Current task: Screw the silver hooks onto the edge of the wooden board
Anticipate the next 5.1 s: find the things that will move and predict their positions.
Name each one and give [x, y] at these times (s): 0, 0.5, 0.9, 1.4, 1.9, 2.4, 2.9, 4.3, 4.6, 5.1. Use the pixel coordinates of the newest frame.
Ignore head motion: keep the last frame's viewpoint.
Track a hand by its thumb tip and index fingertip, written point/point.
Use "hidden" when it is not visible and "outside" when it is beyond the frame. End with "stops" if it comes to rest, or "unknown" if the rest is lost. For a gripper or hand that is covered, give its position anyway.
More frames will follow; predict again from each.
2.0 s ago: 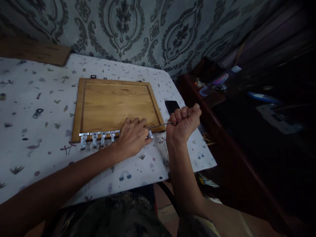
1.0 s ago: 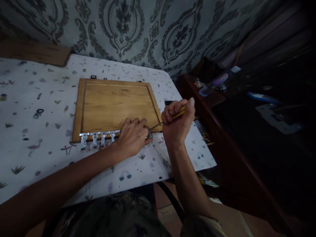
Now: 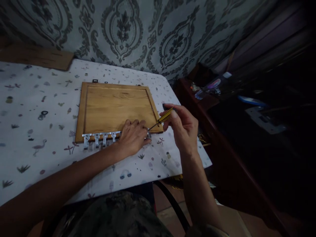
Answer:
right hand: [171, 110]/[164, 106] [167, 113]/[167, 108] [164, 116]/[169, 115] [161, 118]/[165, 116] [158, 119]/[166, 117] [155, 119]/[161, 117] [159, 117]/[160, 116] [160, 121]/[163, 116] [159, 121]/[165, 121] [157, 120]/[164, 120]

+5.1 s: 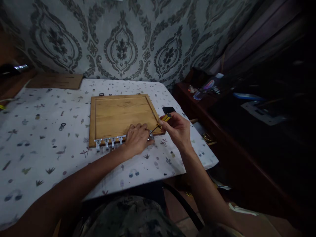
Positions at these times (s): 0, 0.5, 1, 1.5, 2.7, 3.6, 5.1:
right hand: [155, 121]/[162, 121] [160, 122]/[160, 119] [151, 125]/[155, 123] [158, 120]/[157, 117] [158, 119]/[160, 122] [176, 101]/[161, 114] [173, 101]/[167, 120]

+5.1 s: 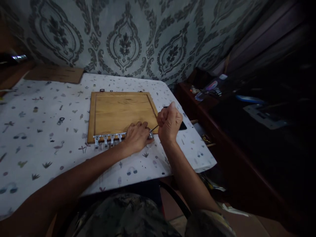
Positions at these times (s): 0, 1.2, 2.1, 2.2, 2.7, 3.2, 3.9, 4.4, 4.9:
yellow and black screwdriver: [161, 122] [162, 121] [158, 116] [159, 117] stops
right hand: [177, 99]/[168, 119] [178, 98]/[170, 118] [161, 103]/[159, 106] [159, 103]/[162, 106] [162, 107]/[163, 109] [159, 110]/[164, 112] [155, 115]/[161, 113] [153, 115]/[159, 115] [153, 115]/[162, 118]

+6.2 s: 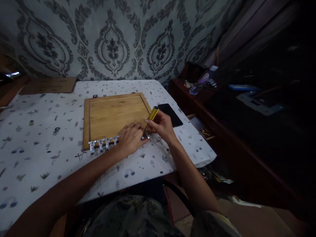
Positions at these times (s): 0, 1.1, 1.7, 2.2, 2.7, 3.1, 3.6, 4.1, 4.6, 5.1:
left hand: [147, 139]/[142, 133] [147, 139]/[142, 131] [154, 112]/[156, 107] [154, 108]/[154, 109] [153, 108]/[153, 109] [153, 109]/[154, 109] [154, 109]/[154, 110] [154, 110]/[156, 111] [157, 113]/[155, 115] [155, 110]/[157, 107]
right hand: [142, 121]/[149, 119] [142, 120]/[148, 120] [144, 119]/[147, 119] [147, 135]/[149, 135] [148, 138]/[148, 140] [147, 136]/[148, 140] stops

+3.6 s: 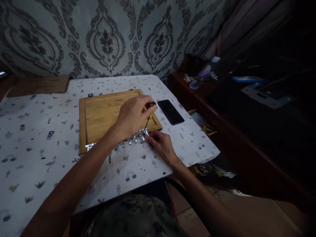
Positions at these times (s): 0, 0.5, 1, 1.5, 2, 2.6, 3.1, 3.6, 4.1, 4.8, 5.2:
yellow and black screwdriver: [150, 116] [150, 116] [153, 116] [150, 116] [149, 115] [149, 114] [149, 114] [151, 115] [149, 117] [156, 118] [158, 118]

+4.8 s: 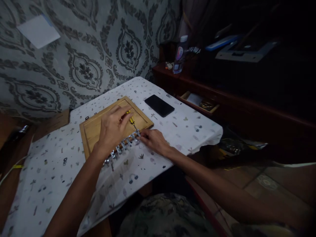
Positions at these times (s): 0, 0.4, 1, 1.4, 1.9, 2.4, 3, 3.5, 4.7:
left hand: [131, 113]/[133, 109] [133, 114]/[135, 112] [130, 114]/[133, 114] [129, 115]/[133, 117] [130, 116]/[132, 119] [132, 117]/[133, 118] [132, 117]/[132, 116] [134, 116]/[136, 116] [127, 114]/[131, 111]

